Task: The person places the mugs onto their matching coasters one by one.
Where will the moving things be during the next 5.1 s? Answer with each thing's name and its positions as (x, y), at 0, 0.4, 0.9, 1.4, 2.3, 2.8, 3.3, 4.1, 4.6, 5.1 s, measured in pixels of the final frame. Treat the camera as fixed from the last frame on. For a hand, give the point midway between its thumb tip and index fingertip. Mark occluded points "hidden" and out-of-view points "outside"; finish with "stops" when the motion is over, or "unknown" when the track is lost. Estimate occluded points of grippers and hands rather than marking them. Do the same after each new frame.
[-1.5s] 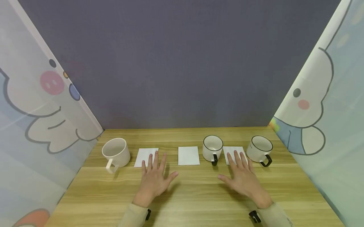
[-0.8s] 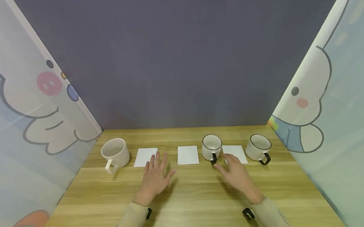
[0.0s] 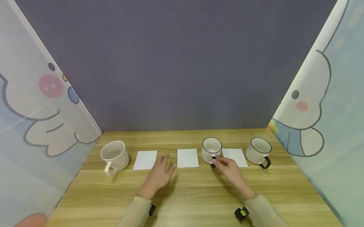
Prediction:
white mug with black rim and handle: (212, 150) (212, 150) (211, 150) (211, 150) (211, 150) (211, 150) (210, 148) (208, 144) (203, 144) (198, 144)
left hand: (171, 162) (172, 160) (176, 157) (180, 157) (180, 161) stops
right hand: (214, 164) (212, 163) (212, 162) (211, 162) (211, 162) (211, 163) (210, 161) (207, 157) (201, 156) (196, 156)

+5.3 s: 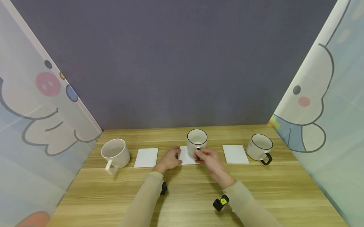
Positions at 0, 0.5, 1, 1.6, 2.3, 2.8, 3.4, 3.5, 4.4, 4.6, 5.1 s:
white mug with black rim and handle: (197, 143) (192, 145) (189, 146) stops
right hand: (194, 155) (190, 157) (187, 159) (185, 160) (184, 160) (189, 157) (205, 154) (208, 153) (235, 141) (245, 139) (264, 138)

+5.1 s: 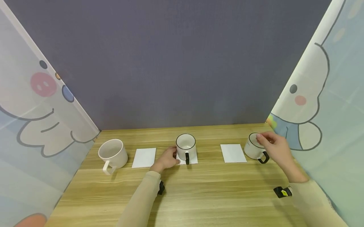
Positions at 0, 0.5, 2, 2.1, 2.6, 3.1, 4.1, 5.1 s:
left hand: (178, 158) (178, 158) (178, 158) (179, 158) (174, 156) (172, 140) (202, 129) (220, 132)
right hand: (261, 138) (270, 143) (264, 155) stops

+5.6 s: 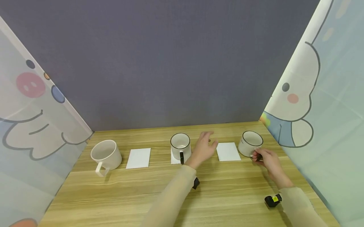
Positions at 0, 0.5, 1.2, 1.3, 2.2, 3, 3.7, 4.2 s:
left hand: (217, 138) (219, 146) (222, 152) (222, 153) (221, 158) stops

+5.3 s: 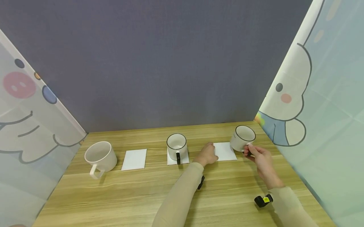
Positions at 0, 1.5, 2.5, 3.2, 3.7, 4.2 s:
white mug with black rim and handle: (243, 139) (229, 140) (226, 143) stops
left hand: (216, 156) (217, 158) (217, 157) (216, 156) (217, 159) (209, 162)
right hand: (248, 148) (235, 148) (229, 152) stops

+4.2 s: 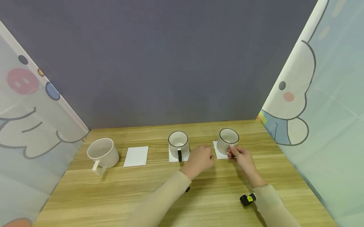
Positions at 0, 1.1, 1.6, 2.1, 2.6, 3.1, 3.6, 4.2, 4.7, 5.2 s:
left hand: (211, 161) (176, 161) (150, 153) (119, 150) (94, 155) (90, 163) (96, 166) stops
right hand: (231, 151) (232, 150) (232, 151) (232, 151) (232, 151) (232, 151) (232, 151) (237, 148) (229, 140) (213, 135)

